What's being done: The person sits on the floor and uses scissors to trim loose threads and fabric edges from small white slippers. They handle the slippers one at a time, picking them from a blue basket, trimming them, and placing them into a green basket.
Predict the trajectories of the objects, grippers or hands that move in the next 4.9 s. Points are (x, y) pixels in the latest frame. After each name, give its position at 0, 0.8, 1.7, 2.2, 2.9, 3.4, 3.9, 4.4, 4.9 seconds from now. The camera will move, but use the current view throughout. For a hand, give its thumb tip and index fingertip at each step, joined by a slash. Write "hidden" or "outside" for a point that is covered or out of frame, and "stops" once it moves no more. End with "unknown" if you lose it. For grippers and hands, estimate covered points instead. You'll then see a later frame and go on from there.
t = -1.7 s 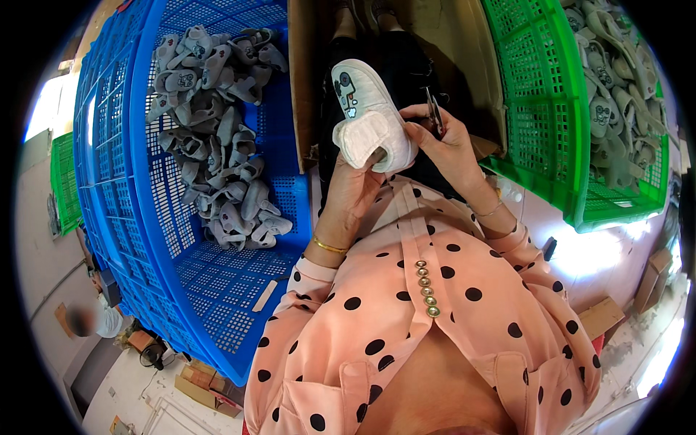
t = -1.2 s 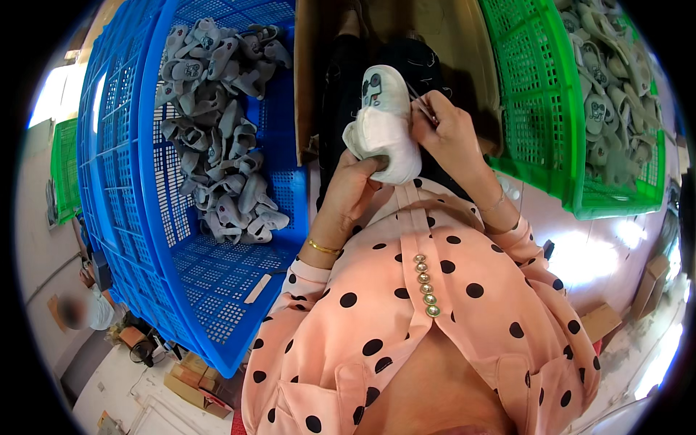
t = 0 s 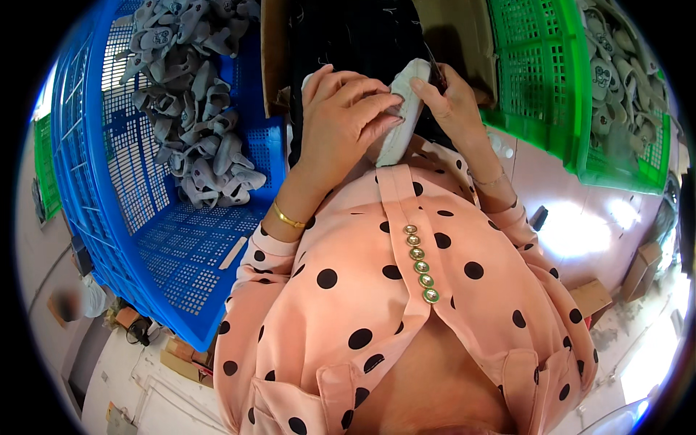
small white slipper with tractor print: (400, 114) (387, 111) (386, 109) (385, 110) (381, 110) (379, 111) (376, 111) (362, 105) (363, 122)
small metal thread scissors: (434, 65) (414, 65) (411, 88) (403, 93) (403, 90) (393, 97) (393, 99) (392, 63) (362, 45)
left hand: (391, 116)/(396, 101) (378, 112)/(379, 99) (375, 102)/(373, 93) (372, 102)/(370, 93) (363, 103)/(359, 94) (365, 109)/(365, 101) (357, 108)/(351, 101) (325, 96)/(322, 83) (352, 96)/(355, 86)
right hand: (408, 81)/(424, 72) (391, 81)/(411, 74) (410, 102)/(444, 94) (402, 102)/(436, 98) (404, 99)/(440, 97) (395, 107)/(432, 100) (399, 107)/(424, 102) (382, 82)/(398, 63) (347, 63)/(364, 72)

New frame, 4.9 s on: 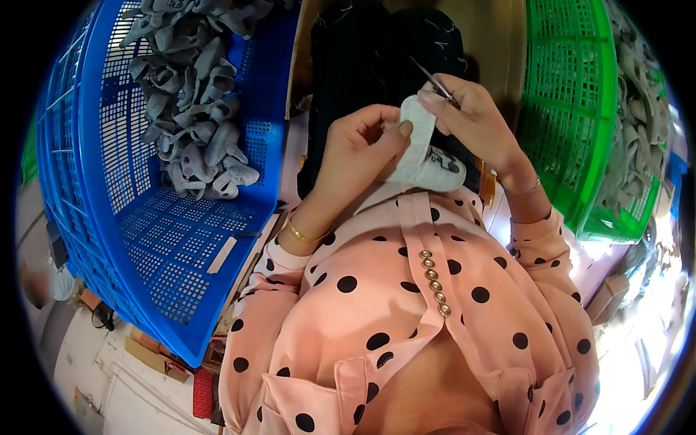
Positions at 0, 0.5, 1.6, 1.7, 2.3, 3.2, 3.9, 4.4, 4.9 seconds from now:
small white slipper with tractor print: (415, 161) (413, 169) (407, 163) (406, 161) (404, 155) (404, 149) (408, 150) (410, 149) (413, 146)
small metal thread scissors: (434, 82) (425, 93) (424, 83) (429, 84) (432, 115) (434, 93) (424, 94) (428, 101) (426, 118)
left hand: (410, 131)/(411, 119) (399, 132)/(409, 118) (406, 122)/(400, 116) (405, 121)/(399, 116) (405, 110)/(399, 117) (344, 88)/(343, 70) (375, 126)/(374, 126) (396, 136)/(386, 128) (394, 123)/(386, 122)
right hand: (417, 97)/(425, 108) (415, 108)/(421, 131) (415, 97)/(419, 112) (420, 97)/(427, 108) (437, 125)/(469, 124) (416, 104)/(418, 118) (409, 106)/(416, 125) (406, 105)/(415, 120) (421, 129)/(455, 126)

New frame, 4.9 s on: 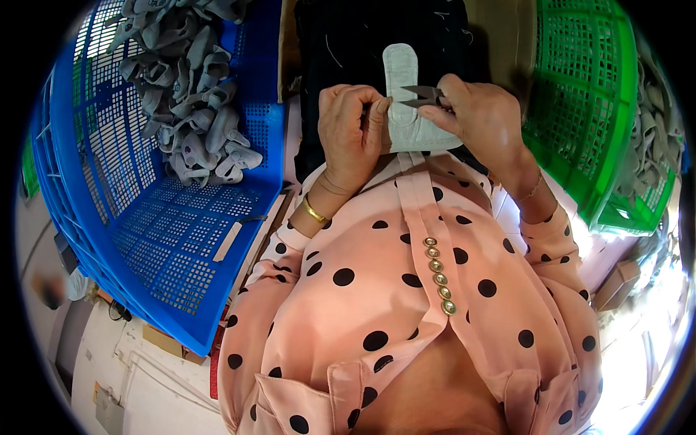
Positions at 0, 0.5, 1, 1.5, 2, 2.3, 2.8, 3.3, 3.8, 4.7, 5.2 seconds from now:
small white slipper with tractor print: (411, 126) (409, 126) (407, 125) (405, 131) (414, 130) (407, 127) (416, 85) (450, 144) (422, 152) (418, 165) (421, 148)
small metal thread scissors: (424, 96) (415, 102) (423, 99) (427, 72) (424, 64) (433, 64) (470, 75) (512, 55) (459, 101) (465, 83) (452, 78)
left hand: (388, 101)/(380, 101) (390, 101)/(379, 101) (376, 99)/(369, 99) (341, 88)/(344, 86) (401, 124)/(395, 115) (335, 75)/(335, 69) (415, 105)/(409, 91) (450, 131)/(443, 96) (408, 101)/(411, 101) (414, 120)/(416, 124) (377, 92)/(378, 81)
right hand: (420, 107)/(458, 103) (413, 111)/(449, 108) (411, 110)/(444, 108) (408, 84)/(414, 87) (405, 73)/(417, 93) (417, 73)/(424, 96) (418, 101)/(451, 70) (485, 81)/(445, 49) (450, 109)/(493, 102) (443, 93)/(452, 85) (425, 90)/(428, 99)

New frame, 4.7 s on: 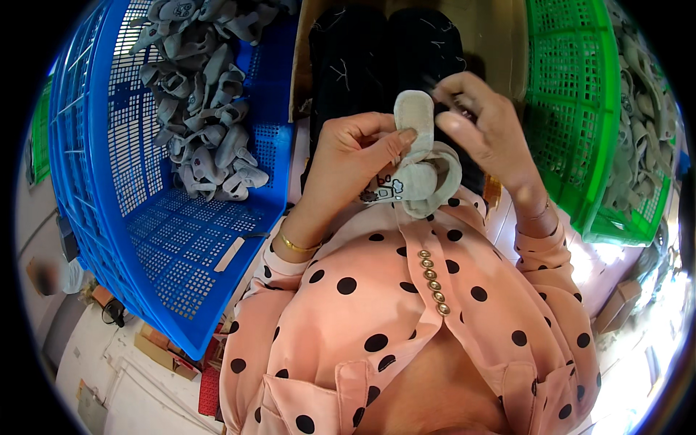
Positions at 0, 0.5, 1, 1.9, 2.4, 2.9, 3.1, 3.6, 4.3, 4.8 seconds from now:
small white slipper with tractor print: (413, 176) (417, 163) (420, 155) (418, 149) (417, 148) (417, 148) (418, 147) (418, 151) (408, 162) (406, 166)
small metal thread scissors: (455, 102) (444, 100) (443, 104) (420, 111) (426, 97) (441, 81) (437, 88) (441, 78) (431, 112) (427, 114)
left hand: (410, 136)/(412, 140) (378, 113)/(380, 103) (401, 112)/(398, 106) (387, 103)/(388, 100) (380, 104)/(383, 101) (382, 101)/(380, 79) (399, 101)/(394, 93) (399, 110)/(400, 100) (398, 111)/(403, 115) (396, 118)/(403, 122)
right hand: (434, 110)/(444, 105) (421, 110)/(423, 119) (423, 113)/(436, 111) (418, 123)/(454, 114) (421, 105)/(451, 100) (420, 88)/(427, 95) (418, 95)/(430, 98) (425, 88)/(423, 101) (431, 124)/(463, 118) (427, 123)/(460, 115)

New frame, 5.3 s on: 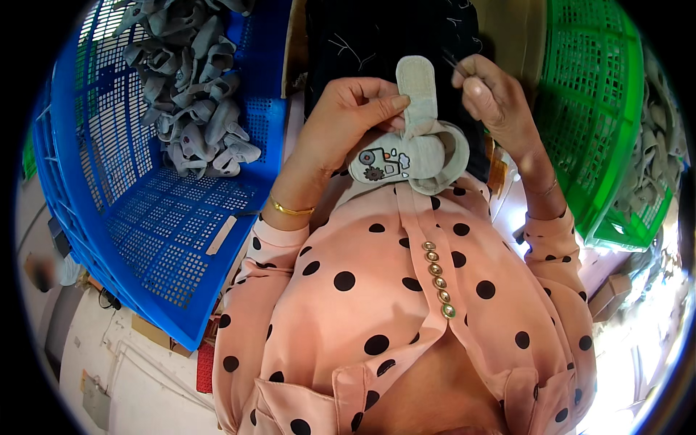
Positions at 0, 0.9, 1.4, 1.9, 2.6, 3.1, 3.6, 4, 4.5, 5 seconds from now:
small white slipper with tractor print: (411, 156) (402, 159) (403, 161) (403, 160) (404, 161) (404, 160) (405, 162) (414, 158) (411, 152) (428, 151)
small metal thread scissors: (458, 67) (438, 114) (427, 117) (427, 117) (428, 116) (427, 117) (427, 118) (444, 102) (449, 105) (460, 101)
left hand: (406, 98)/(408, 108) (397, 129)/(399, 124) (399, 131)/(401, 125) (398, 130)/(401, 126) (399, 130)/(402, 125) (398, 130)/(401, 126) (400, 131)/(403, 126) (413, 129)/(405, 115) (361, 84)/(357, 60) (422, 98)/(407, 91)
right hand: (446, 87)/(459, 98) (432, 125)/(463, 114) (426, 125)/(458, 117) (429, 122)/(460, 116) (428, 123)/(459, 115) (426, 124)/(457, 118) (428, 125)/(456, 119) (425, 113)/(430, 115) (430, 115)/(440, 123) (440, 106)/(440, 110)

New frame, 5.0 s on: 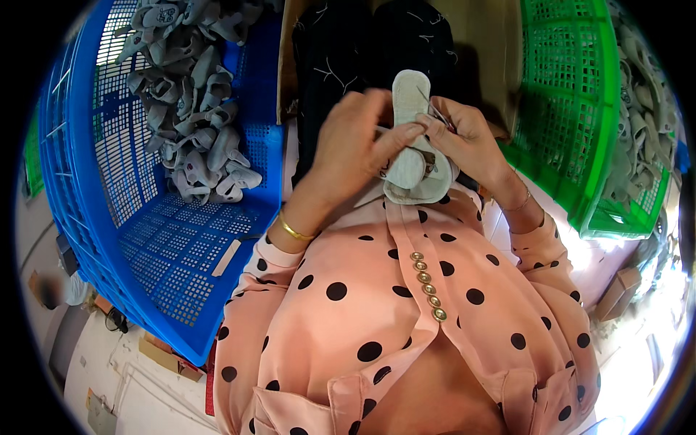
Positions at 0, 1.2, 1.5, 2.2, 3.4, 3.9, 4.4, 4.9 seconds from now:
small white slipper with tractor print: (411, 163) (418, 130) (424, 119) (411, 146) stops
small metal thread scissors: (437, 112) (479, 118) (459, 105) (456, 97) (451, 101) (445, 91) (460, 110) (454, 105)
left hand: (400, 114)/(387, 109) (392, 88)/(399, 84) (419, 160)/(424, 126) (419, 120)/(423, 101) (411, 121)/(413, 115) (420, 112)/(414, 112) (415, 112)/(417, 109) (412, 120)/(416, 106)
right hand: (418, 119)/(420, 123) (466, 124)/(474, 101) (462, 119)/(460, 104) (459, 108)/(463, 113) (446, 112)/(461, 110) (448, 110)/(457, 115) (469, 117)/(495, 111) (484, 107)/(480, 97)

